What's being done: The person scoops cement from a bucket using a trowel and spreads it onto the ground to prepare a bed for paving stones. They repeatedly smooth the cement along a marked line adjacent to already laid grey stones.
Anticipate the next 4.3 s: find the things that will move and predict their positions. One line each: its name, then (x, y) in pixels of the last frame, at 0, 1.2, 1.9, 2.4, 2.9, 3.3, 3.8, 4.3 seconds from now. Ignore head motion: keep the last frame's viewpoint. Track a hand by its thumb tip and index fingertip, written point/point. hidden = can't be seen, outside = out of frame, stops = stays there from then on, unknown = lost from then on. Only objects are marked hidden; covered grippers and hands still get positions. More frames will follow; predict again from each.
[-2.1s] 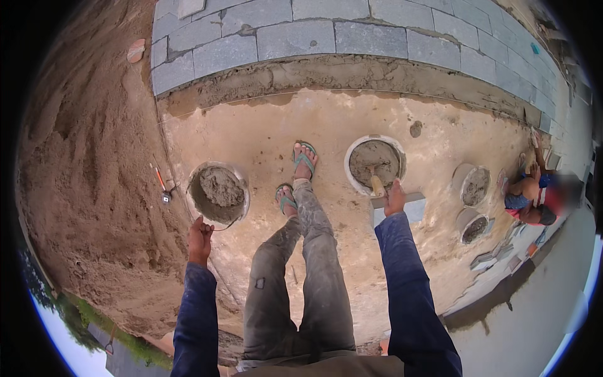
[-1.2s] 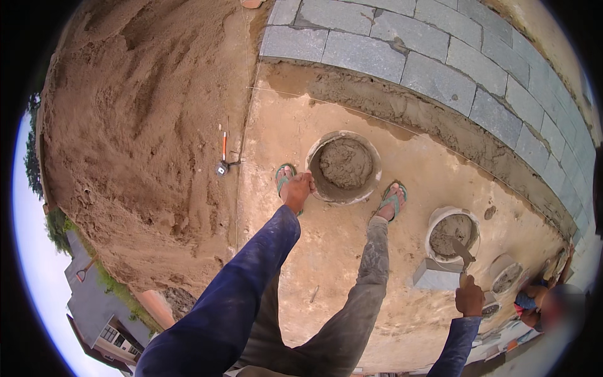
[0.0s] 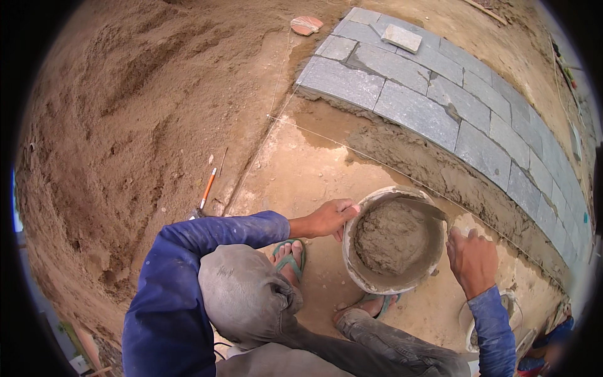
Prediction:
white bucket of cement, heavily smeared: (394, 240) (393, 240) (396, 244) (399, 249) (399, 244) (387, 238) (347, 235) (357, 240)
steel trowel with wooden handle: (435, 215) (417, 249) (420, 251) (407, 268) (396, 258) (403, 247) (401, 248) (389, 142)
left hand: (358, 208)/(355, 219) (354, 218)/(355, 224) (366, 230)/(365, 232) (376, 245)/(373, 241) (369, 236)/(368, 234) (343, 220)/(346, 225) (283, 236)/(291, 238) (302, 246)/(288, 227)
right hand: (452, 246)/(459, 237) (421, 278)/(430, 271) (440, 294)/(451, 280) (401, 290)/(405, 290) (398, 286)/(396, 291) (414, 283)/(415, 288) (417, 283)/(420, 291) (413, 167)/(425, 179)

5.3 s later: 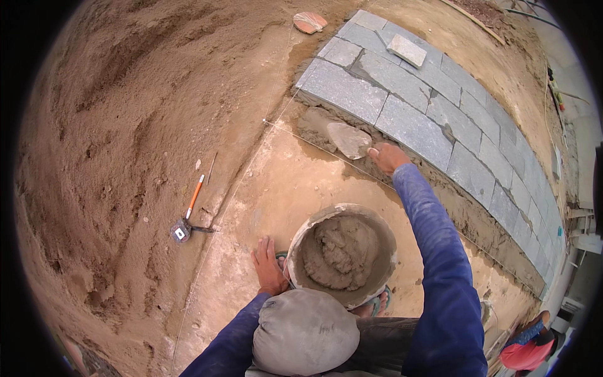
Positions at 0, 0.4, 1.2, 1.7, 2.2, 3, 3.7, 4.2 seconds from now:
white bucket of cement, heavily smeared: (342, 256) (342, 256) (342, 255) (363, 260) (352, 256) (346, 258) stops
steel trowel with wooden handle: (352, 142) (408, 163) (367, 253) (375, 266) (363, 269) (362, 142) (334, 120) (396, 164)
left hand: (284, 259)/(271, 240) (290, 259)/(277, 239) (292, 262)/(296, 255) (322, 279)/(328, 260) (307, 268)/(310, 251) (296, 264)/(286, 246) stops
right hand: (370, 151)/(376, 151) (425, 174)/(431, 176) (397, 281)/(400, 270) (381, 289)/(387, 289) (385, 298)/(387, 297) (388, 157)/(399, 156) (349, 126)/(357, 131) (410, 175)/(419, 180)

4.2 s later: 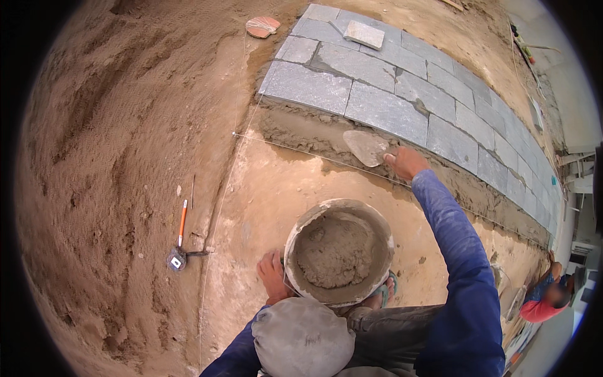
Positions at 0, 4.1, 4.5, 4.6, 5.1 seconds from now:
steel trowel with wooden handle: (369, 149) (437, 183) (410, 190) (370, 215) (343, 257)
right hand: (386, 157)/(396, 159) (449, 199)/(449, 209) (444, 218)/(450, 208) (417, 237)/(422, 223) (381, 276)/(386, 267)

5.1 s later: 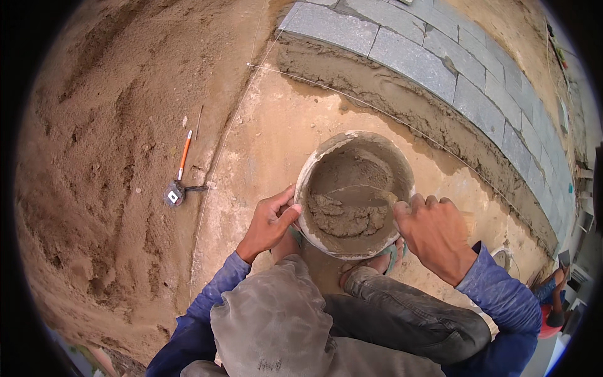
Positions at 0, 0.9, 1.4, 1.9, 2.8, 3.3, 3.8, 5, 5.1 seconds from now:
white bucket of cement, heavily smeared: (355, 195) (370, 198) (350, 195) (349, 196) (349, 196) (349, 196) (349, 196) (378, 198) (380, 198)
steel trowel with wooden handle: (366, 196) (369, 223) (385, 207) (394, 82) (402, 105) (362, 84) (444, 110) (379, 225) (383, 229)
left hand: (299, 209)/(301, 189) (328, 224)/(323, 200) (288, 207)/(290, 194) (291, 219)/(285, 204) (287, 215)/(280, 201) (285, 215)/(276, 200) (274, 205)/(272, 198) (350, 212)/(344, 204) (352, 213)/(347, 203)
right hand: (405, 224)/(410, 215) (394, 251)/(401, 250) (416, 239)/(419, 237) (418, 99)/(428, 99) (427, 114)/(431, 109) (387, 88)/(396, 84) (468, 129)/(474, 122) (398, 253)/(407, 250) (403, 252)/(410, 252)

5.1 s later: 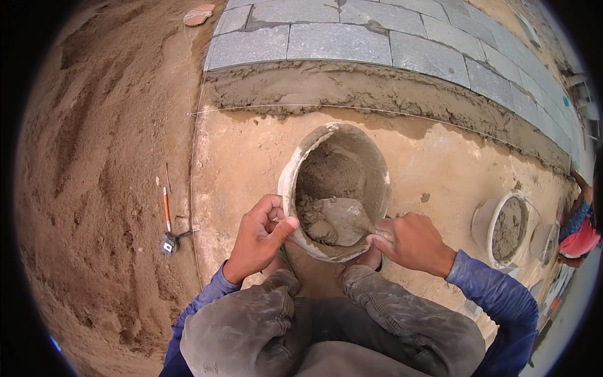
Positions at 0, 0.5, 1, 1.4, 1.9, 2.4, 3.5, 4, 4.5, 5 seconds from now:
white bucket of cement, heavily smeared: (334, 191) (297, 202) (296, 206) (294, 205) (299, 199) (329, 186) (329, 186) (289, 189) (267, 197) (257, 205)
steel trowel with wooden handle: (347, 221) (375, 145) (361, 69) (376, 96) (438, 104) (379, 143) (341, 215) (433, 157) (462, 94) (437, 113)
left hand: (295, 218)/(292, 208) (241, 229)/(245, 227) (242, 232)/(247, 231) (241, 231)/(245, 230) (245, 226)/(249, 227) (282, 189)/(281, 186) (275, 191)/(277, 187) (227, 198)/(233, 198) (215, 206)/(221, 214) (206, 216)/(210, 227)
right hand: (375, 241)/(388, 237) (419, 170)/(427, 168) (384, 84)/(398, 83) (405, 98)/(415, 94) (464, 112)/(471, 108) (427, 157)/(434, 144) (369, 233)/(379, 230) (460, 188)/(463, 191) (475, 112)/(482, 111) (460, 114)/(464, 112)

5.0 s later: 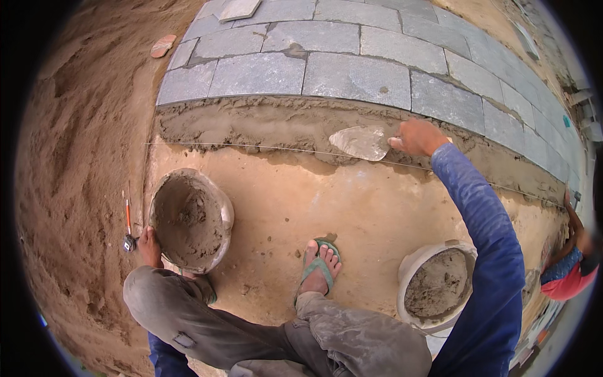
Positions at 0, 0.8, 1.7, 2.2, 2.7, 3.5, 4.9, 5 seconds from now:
white bucket of cement, heavily smeared: (190, 221) (190, 219) (191, 217) (199, 214) (204, 209) (198, 222) (223, 219) (223, 219)
steel trowel with wooden handle: (364, 142) (413, 146) (475, 165) (495, 172) (495, 170) (453, 150) (180, 110) (181, 117)
left hand: (148, 226)/(152, 234) (148, 225)/(150, 230) (156, 220)/(160, 228) (186, 205)/(188, 216) (187, 197)/(189, 209) (158, 233)/(168, 233) (211, 259)/(200, 248) (210, 259)/(198, 248)
right hand: (393, 143)/(403, 139) (440, 149)/(450, 146) (491, 181)/(499, 185) (497, 188)/(496, 200) (503, 187)/(506, 194) (477, 166)/(482, 189) (185, 108)/(201, 102) (189, 112)/(203, 112)

